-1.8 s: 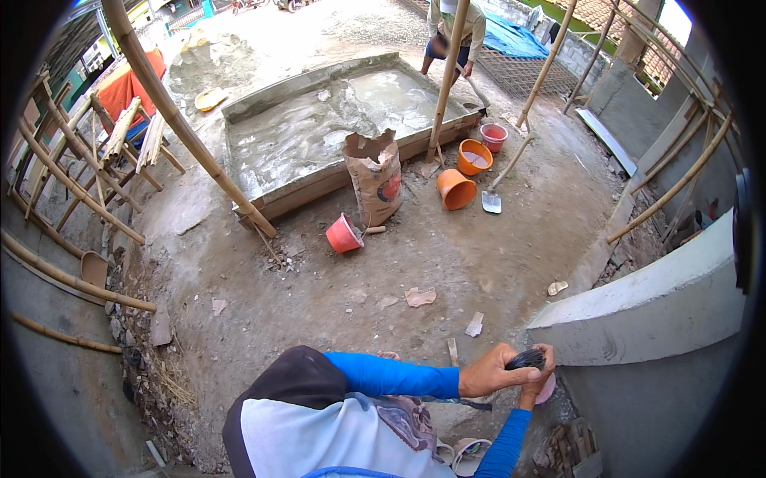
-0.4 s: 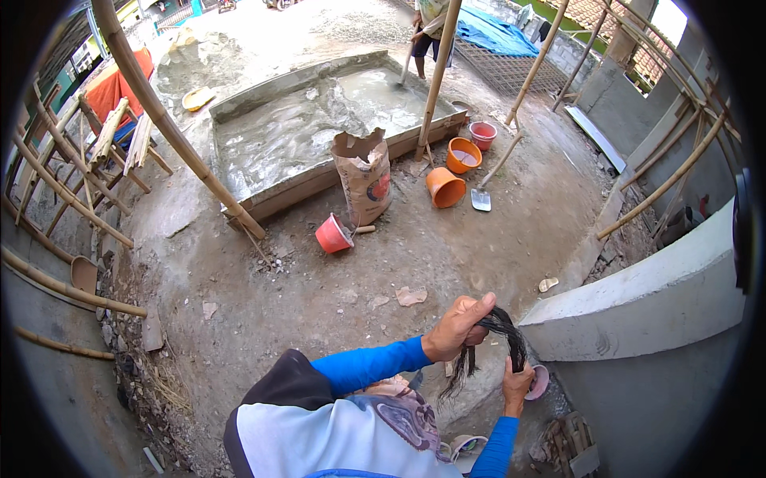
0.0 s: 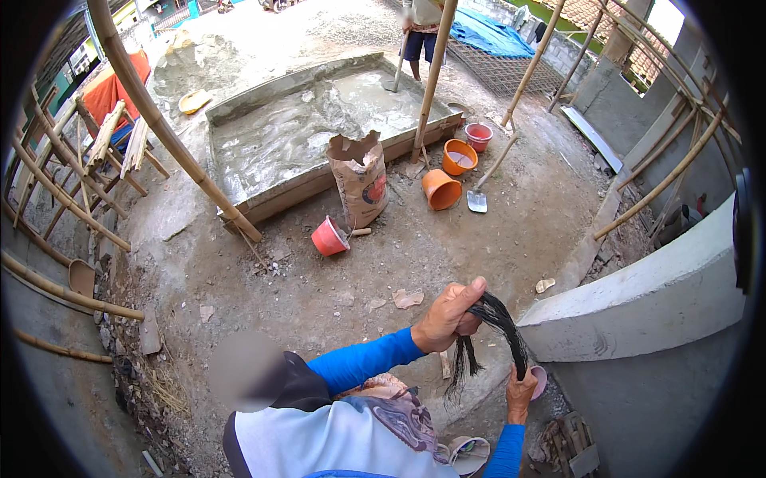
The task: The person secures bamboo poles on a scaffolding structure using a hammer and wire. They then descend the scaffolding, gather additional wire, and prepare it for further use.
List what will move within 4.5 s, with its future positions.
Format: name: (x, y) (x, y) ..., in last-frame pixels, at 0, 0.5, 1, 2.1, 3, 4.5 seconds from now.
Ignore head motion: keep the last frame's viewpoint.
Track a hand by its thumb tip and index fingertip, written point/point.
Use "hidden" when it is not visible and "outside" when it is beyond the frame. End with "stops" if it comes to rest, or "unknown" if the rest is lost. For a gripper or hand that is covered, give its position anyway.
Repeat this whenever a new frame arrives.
bundle of black tie wire: (491, 311) (491, 291) (534, 324) (546, 291) (444, 360) hidden
left hand: (478, 275)/(459, 316) (491, 255)/(466, 302) (536, 292)/(508, 326) (578, 292)/(554, 324) (435, 371)/(431, 360) (304, 390)/(299, 387)
right hand: (513, 369)/(517, 366) (520, 364)/(527, 358) (507, 393)/(540, 385) (446, 354)/(454, 357) (413, 426)/(412, 429) (405, 407)/(405, 408)

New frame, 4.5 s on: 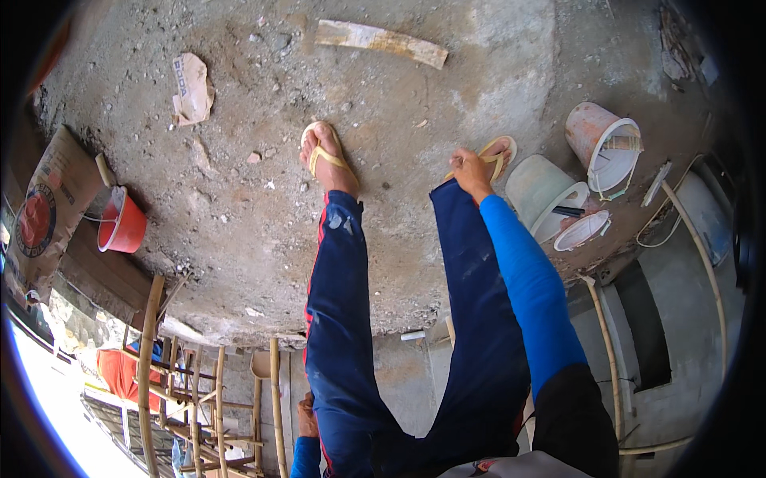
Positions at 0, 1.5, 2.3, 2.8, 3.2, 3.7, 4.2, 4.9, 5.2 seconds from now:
bundle of black tie wire: hidden hidden (394, 361) (410, 361) (381, 373) (108, 428) hidden hidden hidden
left hand: (325, 394)/(322, 388) (320, 374)/(334, 369) (447, 428)/(432, 417) (460, 427)/(445, 416) (413, 422)/(400, 421) (147, 471)/(171, 452) unknown
right hand: (450, 160)/(452, 157) (508, 142)/(508, 145) outside outside unknown

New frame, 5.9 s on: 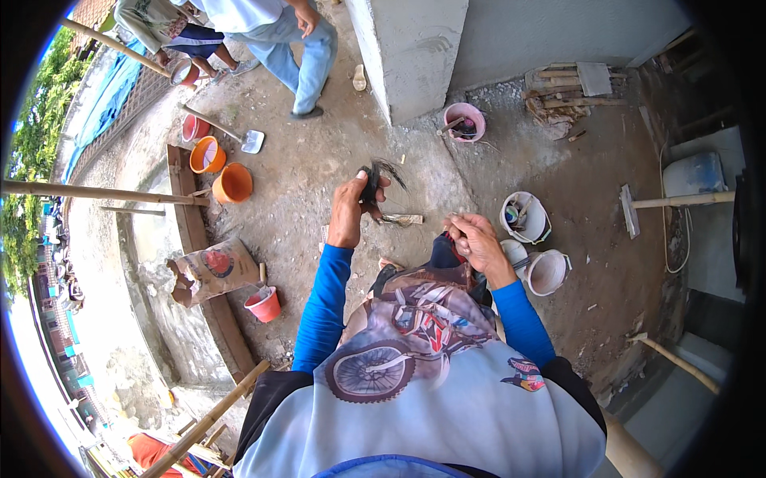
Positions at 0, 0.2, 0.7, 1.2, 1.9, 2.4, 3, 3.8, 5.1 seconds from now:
bundle of black tie wire: (371, 185) (382, 191) (399, 197) (398, 202) (391, 162) (392, 132) (386, 123) (353, 105) (463, 173)
single thin wire strand: hidden (403, 219) hidden hidden hidden (417, 123) (421, 124) hidden hidden
left hand: (360, 172)/(385, 184) (374, 179)/(394, 195) (393, 187)/(405, 199) (384, 188)/(399, 199) (378, 140)/(392, 151) (404, 123)/(403, 133) (414, 129)/(400, 129) (378, 110)/(367, 114) (409, 282)/(407, 234)
right hand: (453, 218)/(446, 222) (418, 212)/(410, 218) (418, 194)/(415, 199) (414, 198)/(409, 206) (418, 158)/(403, 156) (428, 125)/(424, 118) (434, 126)/(427, 123) (435, 162)/(435, 162) (494, 144)/(467, 143)

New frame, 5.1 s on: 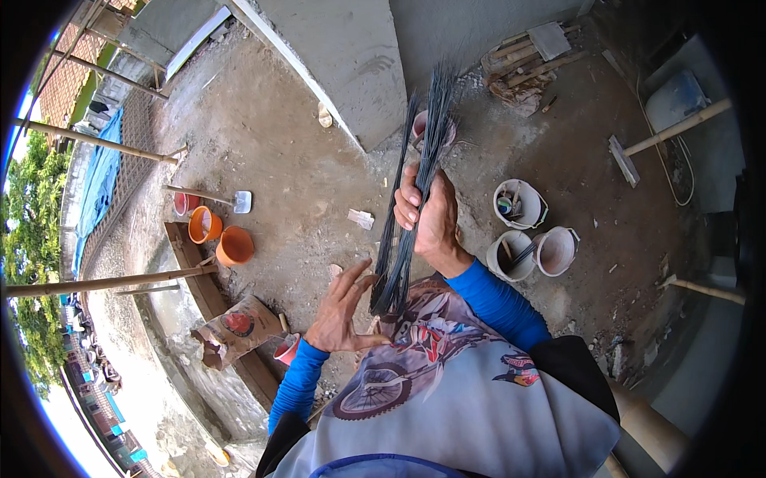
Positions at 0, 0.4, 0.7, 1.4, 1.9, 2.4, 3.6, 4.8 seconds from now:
bundle of black tie wire: (413, 203) (420, 207) (419, 191) (367, 195) (348, 214) (360, 208) (335, 196) (377, 185)
left hand: (390, 318)/(377, 275) (427, 225)/(418, 189) (423, 202)/(421, 190) (378, 192)/(392, 192) (344, 197)/(363, 198) (352, 208)/(372, 221) (346, 187)/(351, 202) (376, 179)/(387, 168)
right hand: (436, 164)/(409, 173) (434, 190)/(407, 191) (433, 177)/(410, 179) (425, 184)/(420, 180) (416, 169)/(414, 170) (453, 154)/(444, 159) (453, 158)/(450, 163) (414, 164)/(417, 162)

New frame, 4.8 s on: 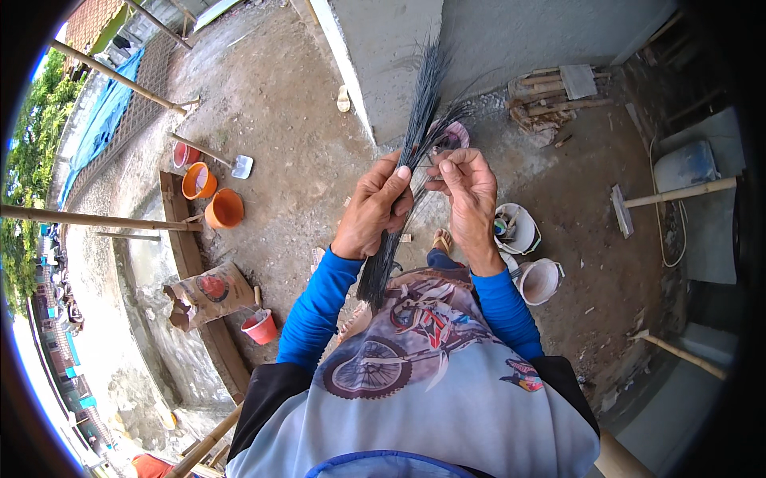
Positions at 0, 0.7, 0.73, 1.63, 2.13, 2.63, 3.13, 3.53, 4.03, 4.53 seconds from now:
bundle of black tie wire: (405, 173) (421, 155) (422, 153) (416, 150) (416, 145) (420, 159) (432, 158) (437, 161) (425, 170) (423, 155)
single thin wire strand: (424, 179) hidden hidden hidden hidden (431, 155) (443, 153) hidden hidden hidden
left hand: (406, 168)/(416, 160) (417, 180)/(414, 150) (416, 179)/(413, 148) (414, 172)/(398, 133) (417, 173)/(402, 143) (419, 142)/(434, 159) (434, 140)/(447, 159) (438, 144)/(447, 166) (425, 147)/(441, 165) (421, 142)/(438, 161)
right hand: (445, 161)/(448, 161) (426, 181)/(430, 174) (426, 180)/(429, 172) (424, 172)/(428, 167) (423, 165)/(422, 160) (439, 146)/(441, 141) (452, 150)/(456, 145) (475, 149)/(479, 146) (447, 157)/(443, 155) (391, 153)/(375, 151)

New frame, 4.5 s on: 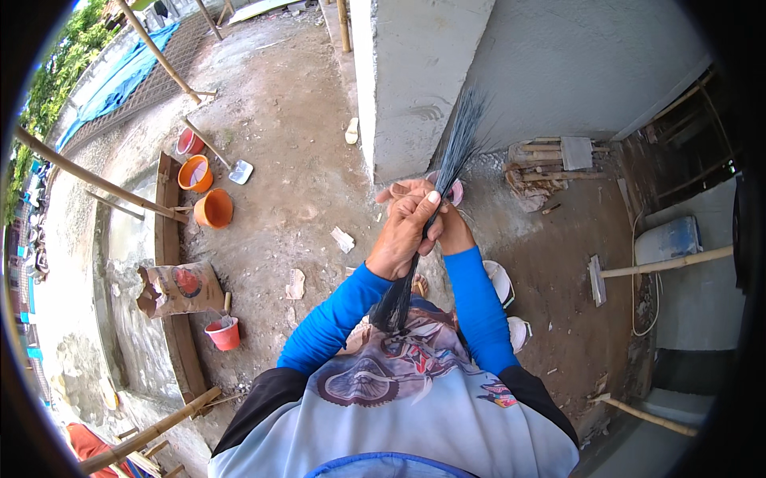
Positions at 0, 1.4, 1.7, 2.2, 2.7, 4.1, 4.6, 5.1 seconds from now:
bundle of black tie wire: (433, 203) (423, 187) (417, 187) (412, 192) (415, 208) (384, 199) (364, 194) (321, 213)
single thin wire strand: hidden hidden (434, 219) (428, 205) hidden hidden hidden (350, 204)
left hand: (434, 192)/(445, 211) (440, 222)/(428, 200) (428, 204)/(413, 186) (419, 202)/(412, 197) (409, 195)/(427, 215) (382, 180)/(382, 182) (355, 180)/(361, 186) (318, 202)/(322, 192)
right hand: (403, 196)/(386, 191) (408, 227)/(420, 207) (445, 216)/(447, 215) (446, 211)/(438, 201) (428, 192)/(420, 195) (423, 166)/(408, 174) (354, 178)/(337, 185) (364, 201)/(360, 193)

